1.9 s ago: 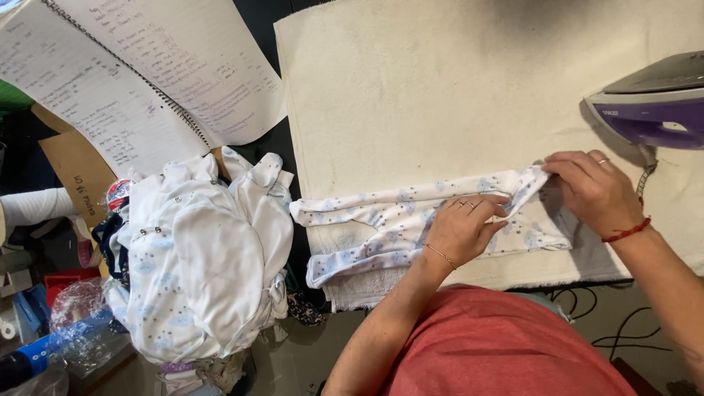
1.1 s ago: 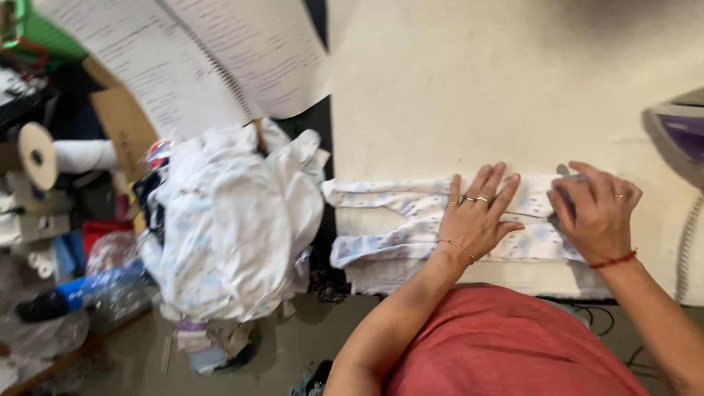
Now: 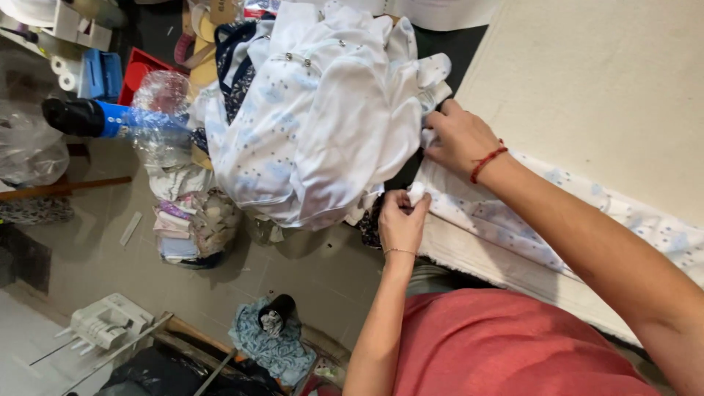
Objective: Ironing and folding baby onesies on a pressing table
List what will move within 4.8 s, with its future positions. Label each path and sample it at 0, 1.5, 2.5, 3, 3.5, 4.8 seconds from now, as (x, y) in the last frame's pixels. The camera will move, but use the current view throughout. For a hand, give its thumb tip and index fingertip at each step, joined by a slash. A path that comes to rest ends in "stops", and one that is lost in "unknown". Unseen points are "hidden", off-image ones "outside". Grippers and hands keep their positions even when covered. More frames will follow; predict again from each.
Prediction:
cloud-print footed baby romper: (550, 215) (697, 265) outside outside outside hidden
left hand: (429, 198)/(410, 198) outside outside (688, 249)/(670, 229) outside/(691, 260) outside
right hand: (427, 152)/(430, 128) outside outside outside outside outside

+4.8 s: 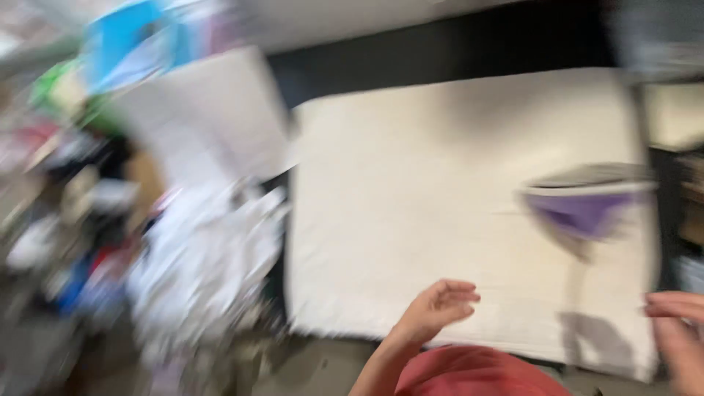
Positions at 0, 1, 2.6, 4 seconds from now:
cloud-print long-sleeve wrap onesie: (204, 270) (103, 314) (333, 330) (367, 244)
left hand: (469, 308)/(469, 287) (120, 352)/(127, 347) (244, 340)/(244, 318) (348, 309)/(348, 310)
right hand: (601, 317)/(607, 302) (229, 376)/(224, 355) unknown

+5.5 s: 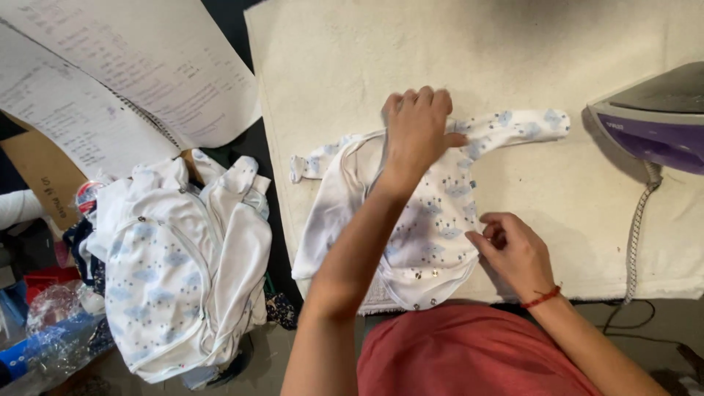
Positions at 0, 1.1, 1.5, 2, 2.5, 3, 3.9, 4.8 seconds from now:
cloud-print long-sleeve wrap onesie: (418, 209) (409, 204) (409, 204) (409, 204) (409, 204) (409, 204) (409, 204) (428, 185)
purple and white steam iron: (655, 119) (642, 171) (420, 244) (412, 225) (410, 252) (430, 214) (422, 249) (453, 244)
left hand: (463, 143)/(443, 112) (403, 272)/(417, 268) (349, 258)/(335, 239) (327, 271)/(320, 257) (328, 265)/(321, 252) (320, 261)/(315, 243) (319, 254)/(312, 233) (457, 111)/(447, 107)
right hand: (471, 237)/(483, 224) (622, 208)/(619, 219) (432, 235)/(446, 239) (423, 213)/(436, 232) (407, 258)/(426, 249) (425, 241)/(434, 215) (420, 285)/(444, 264) (580, 129)/(589, 119)

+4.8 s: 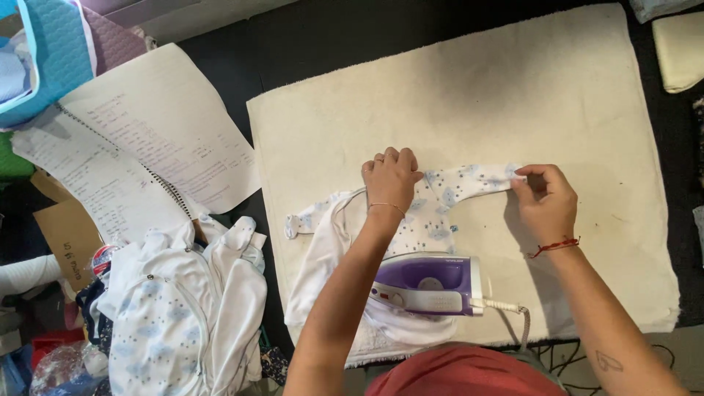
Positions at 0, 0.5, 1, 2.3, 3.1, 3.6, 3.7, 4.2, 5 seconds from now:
cloud-print long-sleeve wrap onesie: (405, 233) (396, 240) (386, 244) (392, 254) (388, 253) (393, 265) (378, 247) (372, 233) (359, 230)
purple and white steam iron: (427, 286) (427, 286) (430, 288) (564, 203) (543, 230) stops
left hand: (419, 170)/(409, 168) (448, 188)/(472, 172) (402, 161)/(414, 130) (311, 296)/(291, 293) (370, 305)/(363, 286) (387, 269)/(393, 266) (312, 240)/(322, 238) (332, 363)/(354, 380) (397, 307)/(404, 304)
right hand: (514, 180)/(519, 172) (517, 193)/(522, 173) (438, 308)/(423, 261) (549, 188)/(565, 176) (375, 276)/(360, 270) (367, 223)/(372, 216) (354, 177)/(362, 174) (478, 275)/(451, 289) (551, 230)/(576, 215)

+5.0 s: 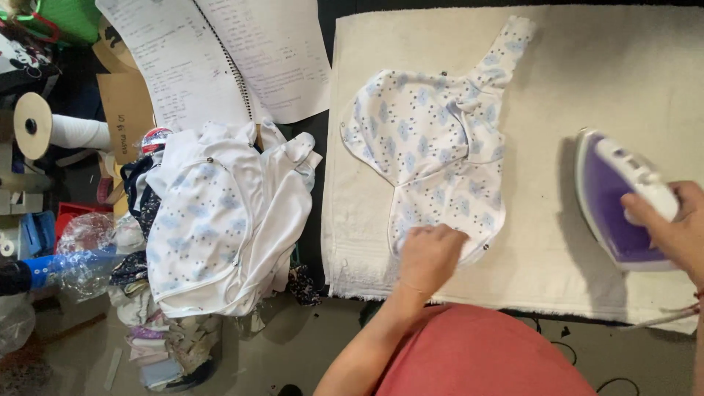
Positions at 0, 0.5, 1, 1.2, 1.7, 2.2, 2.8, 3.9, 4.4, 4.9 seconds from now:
purple and white steam iron: (625, 200) (444, 207) (456, 217) (448, 247) (451, 225) (442, 244) (475, 244) (448, 236) (442, 201) (445, 231)
left hand: (463, 236)/(467, 238) (389, 254)/(383, 264) (368, 240)/(369, 249) (348, 230)/(348, 239) (352, 227)/(352, 236) (353, 227)/(352, 234) (352, 227)/(352, 234) (350, 229)/(350, 231) (348, 230)/(348, 233) (455, 136)/(446, 143)
right hand: (628, 201)/(654, 195) (446, 219)/(470, 206) (454, 231)/(470, 216) (456, 270)/(476, 252) (455, 247)/(468, 225) (448, 276)/(465, 255) (487, 281)/(494, 250) (450, 265)/(467, 243) (440, 221)/(466, 208) (443, 227)/(451, 239)

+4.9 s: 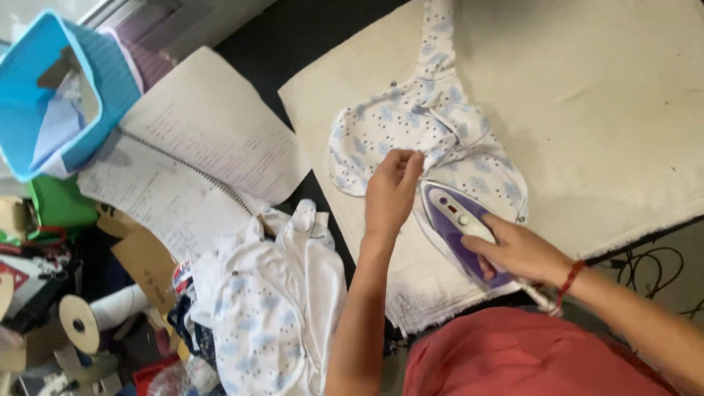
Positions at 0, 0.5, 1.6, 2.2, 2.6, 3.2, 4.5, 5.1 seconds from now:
cloud-print long-sleeve wrap onesie: (440, 154) (417, 151) (452, 166) (473, 267) (429, 238) (453, 202) (445, 189) (445, 193)
purple and white steam iron: (468, 234) (488, 190) (626, 175) (645, 113) stops
left hand: (422, 157)/(419, 164) (479, 106)/(465, 99) (490, 135)/(465, 140) (383, 216)/(365, 195) (432, 257)/(410, 251) (470, 229)/(451, 227) (505, 182)/(492, 176) (512, 210)/(501, 188)
right hand: (461, 240)/(476, 245) (494, 173)/(491, 195) (646, 178)/(644, 165) (577, 197)/(546, 185) (486, 250)/(487, 231) (523, 138)/(509, 132) (491, 164)/(489, 164) (488, 175)/(489, 170)

